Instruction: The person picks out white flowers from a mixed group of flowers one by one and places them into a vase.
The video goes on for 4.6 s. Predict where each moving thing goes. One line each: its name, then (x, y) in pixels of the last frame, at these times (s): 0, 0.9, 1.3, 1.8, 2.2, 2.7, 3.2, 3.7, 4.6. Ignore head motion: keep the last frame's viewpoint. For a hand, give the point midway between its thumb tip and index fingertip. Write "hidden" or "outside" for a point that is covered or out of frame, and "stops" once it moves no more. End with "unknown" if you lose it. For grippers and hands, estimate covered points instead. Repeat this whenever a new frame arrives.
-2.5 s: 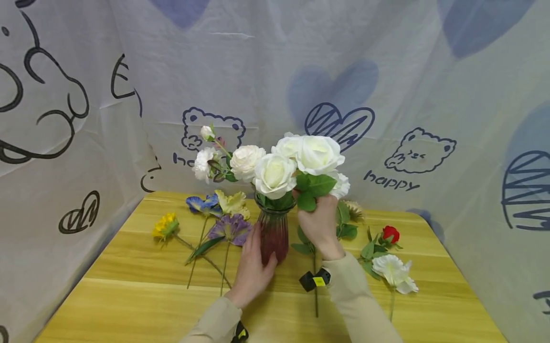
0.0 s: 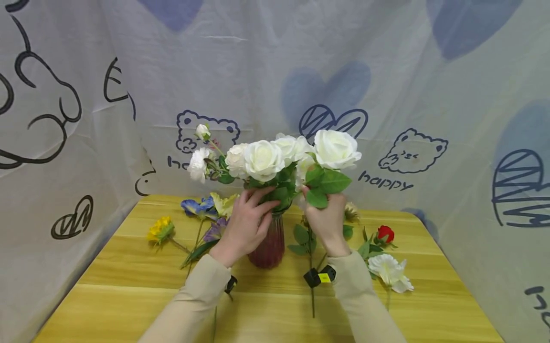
white rose with green leaves: (333, 158) (308, 168) (303, 171) stops
left hand: (274, 204) (272, 197) (270, 204) (260, 223) (259, 240) (270, 260) (299, 278) (325, 295) (328, 297)
right hand: (300, 183) (287, 192) (282, 196) (291, 215) (303, 232) (320, 248) (350, 260) (384, 284) (375, 292)

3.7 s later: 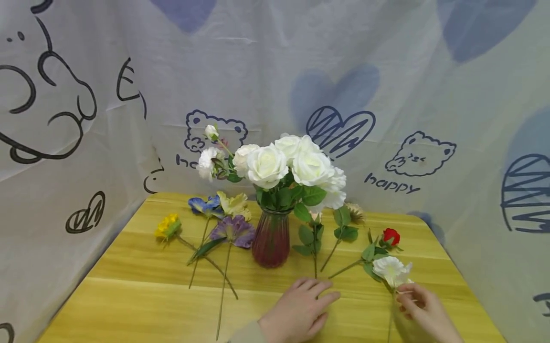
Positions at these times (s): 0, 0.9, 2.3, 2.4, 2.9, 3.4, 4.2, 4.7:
white iris with yellow center: (393, 273) (393, 273) (399, 257) (397, 251) (388, 223) (387, 198) (380, 191) (352, 184)
left hand: (330, 295) (333, 297) (317, 274) (314, 271) (298, 247) (282, 228) (273, 223) (272, 224)
right hand: (389, 286) (380, 294) (374, 269) (372, 264) (359, 237) (349, 211) (346, 189) (325, 192)

